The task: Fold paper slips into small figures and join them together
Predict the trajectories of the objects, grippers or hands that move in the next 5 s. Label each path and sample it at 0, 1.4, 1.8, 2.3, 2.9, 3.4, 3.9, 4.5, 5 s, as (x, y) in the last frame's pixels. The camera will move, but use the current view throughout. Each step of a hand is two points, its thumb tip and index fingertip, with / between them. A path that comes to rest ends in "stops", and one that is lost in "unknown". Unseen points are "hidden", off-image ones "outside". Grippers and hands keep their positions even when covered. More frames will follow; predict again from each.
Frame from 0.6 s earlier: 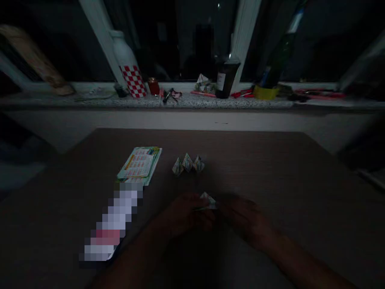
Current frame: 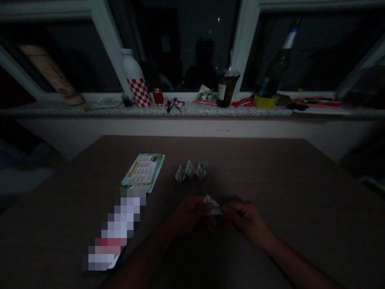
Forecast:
folded printed paper slip: (211, 206) (203, 200) (209, 196) (210, 196) (208, 197) (209, 197) (209, 197) (213, 210) (214, 214)
left hand: (215, 206)/(216, 216) (205, 202)/(208, 206) (198, 203)/(197, 196) (200, 203)/(200, 199) (200, 202)/(199, 196) (202, 203)/(200, 199) (208, 211)/(208, 207) (213, 222)/(214, 213) (209, 209)/(209, 210)
right hand: (221, 207)/(224, 223) (211, 204)/(210, 211) (219, 200)/(217, 203) (219, 200)/(214, 200) (219, 204)/(211, 200) (219, 203)/(213, 201) (215, 207)/(208, 205) (214, 215)/(215, 224) (220, 212)/(218, 222)

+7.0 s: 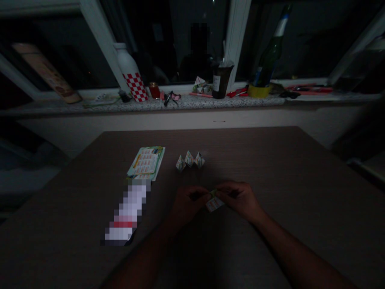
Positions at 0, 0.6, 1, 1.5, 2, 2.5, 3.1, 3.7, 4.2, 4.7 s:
folded printed paper slip: (214, 201) (212, 204) (212, 202) (211, 202) (212, 196) (211, 195) (210, 188) (207, 186) stops
left hand: (211, 196)/(210, 197) (210, 197)/(211, 197) (209, 197)/(210, 197) (211, 196)/(212, 197) (210, 193)/(210, 199) (211, 194)/(210, 198) (212, 196)/(209, 193) (210, 193)/(207, 191) (200, 187)/(200, 175) (213, 193)/(210, 191)
right hand: (216, 193)/(213, 191) (213, 197)/(211, 196) (213, 197)/(211, 195) (213, 196)/(211, 195) (214, 194)/(212, 192) (215, 194)/(215, 195) (212, 194)/(214, 194) (210, 192)/(209, 190) (217, 185)/(216, 182) (213, 193)/(214, 194)

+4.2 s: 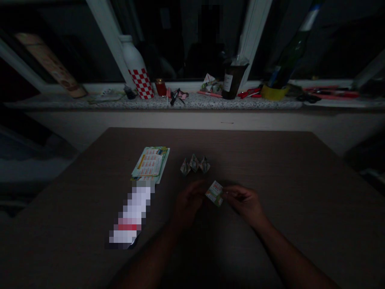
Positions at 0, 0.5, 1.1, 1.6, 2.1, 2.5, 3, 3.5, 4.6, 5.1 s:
folded printed paper slip: (215, 193) (215, 193) (212, 198) (214, 202) (214, 207) (213, 207) (218, 196) (216, 196) (218, 203) (218, 204)
left hand: (206, 196)/(206, 181) (219, 203)/(215, 200) (215, 206)/(215, 205) (215, 203)/(218, 205) (214, 201)/(216, 206) (211, 197)/(214, 193) (211, 201)/(211, 194) (208, 198)/(209, 194) (212, 198)/(202, 202) (211, 198)/(200, 206)
right hand: (223, 195)/(222, 191) (219, 204)/(219, 204) (216, 204)/(215, 202) (218, 203)/(216, 204) (217, 205)/(217, 205) (218, 204)/(217, 205) (228, 197)/(225, 192) (225, 201)/(225, 198) (225, 200)/(229, 206) (224, 199)/(229, 204)

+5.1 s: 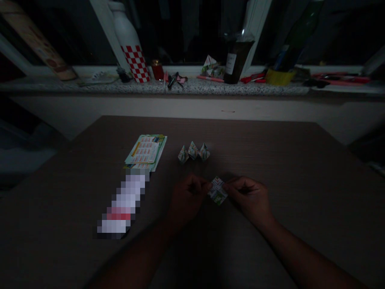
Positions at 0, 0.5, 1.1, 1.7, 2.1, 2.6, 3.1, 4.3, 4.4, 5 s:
folded printed paper slip: (218, 191) (216, 196) (220, 196) (217, 194) (215, 193) (220, 196) (222, 196) (227, 189) (227, 189) (218, 187)
left hand: (210, 185)/(198, 193) (216, 187)/(217, 189) (217, 188)/(220, 191) (214, 185)/(216, 189) (213, 184)/(214, 188) (216, 188)/(218, 192) (219, 189)/(220, 192) (219, 191)/(217, 197) (217, 190)/(216, 198) (207, 183)/(207, 189)
right hand: (224, 186)/(230, 192) (221, 190)/(227, 196) (216, 198)/(220, 203) (220, 192)/(220, 200) (222, 189)/(220, 198) (215, 199)/(218, 204) (216, 199)/(221, 205) (223, 190)/(223, 192) (223, 190)/(222, 192) (232, 186)/(226, 173)

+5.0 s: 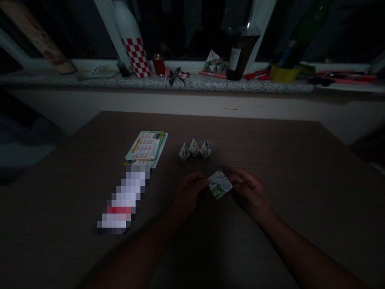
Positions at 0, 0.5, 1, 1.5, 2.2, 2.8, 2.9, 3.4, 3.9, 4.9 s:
folded printed paper slip: (220, 185) (222, 187) (221, 190) (224, 193) (220, 179) (219, 182) (219, 182) (218, 187) (218, 190) (222, 186)
left hand: (208, 180)/(208, 187) (212, 182)/(210, 189) (219, 193)/(222, 198) (216, 197)/(216, 192) (213, 188)/(211, 183) (214, 187)/(210, 192) (214, 187)/(210, 192) (217, 187)/(215, 178) (215, 182)/(216, 184) (215, 182)/(215, 187)
right hand: (234, 183)/(228, 170) (225, 188)/(224, 173) (225, 186)/(228, 181) (228, 181)/(227, 179) (230, 186)/(228, 179) (226, 184)/(231, 192) (226, 184)/(232, 191) (223, 187)/(230, 192) (220, 195)/(223, 194) (224, 188)/(228, 197)

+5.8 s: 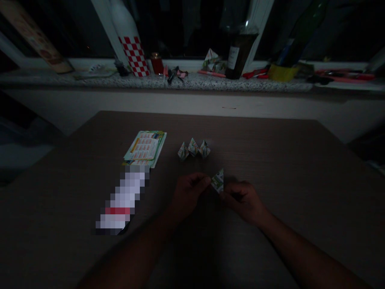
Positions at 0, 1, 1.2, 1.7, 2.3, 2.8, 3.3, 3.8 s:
folded printed paper slip: (218, 182) (225, 193) (228, 197) (229, 203) (222, 188) (221, 191) (223, 197) (222, 193)
left hand: (213, 179)/(211, 186) (219, 190)/(217, 198) (221, 193)/(218, 200) (222, 198)/(220, 204) (216, 184)/(215, 191) (216, 185)/(214, 192) (219, 188)/(215, 195) (216, 184)/(215, 191)
right hand: (221, 194)/(231, 206) (227, 189)/(238, 204) (227, 188)/(239, 204) (229, 187)/(238, 204) (228, 186)/(225, 198) (226, 189)/(225, 199) (222, 198)/(220, 197) (221, 192)/(222, 198)

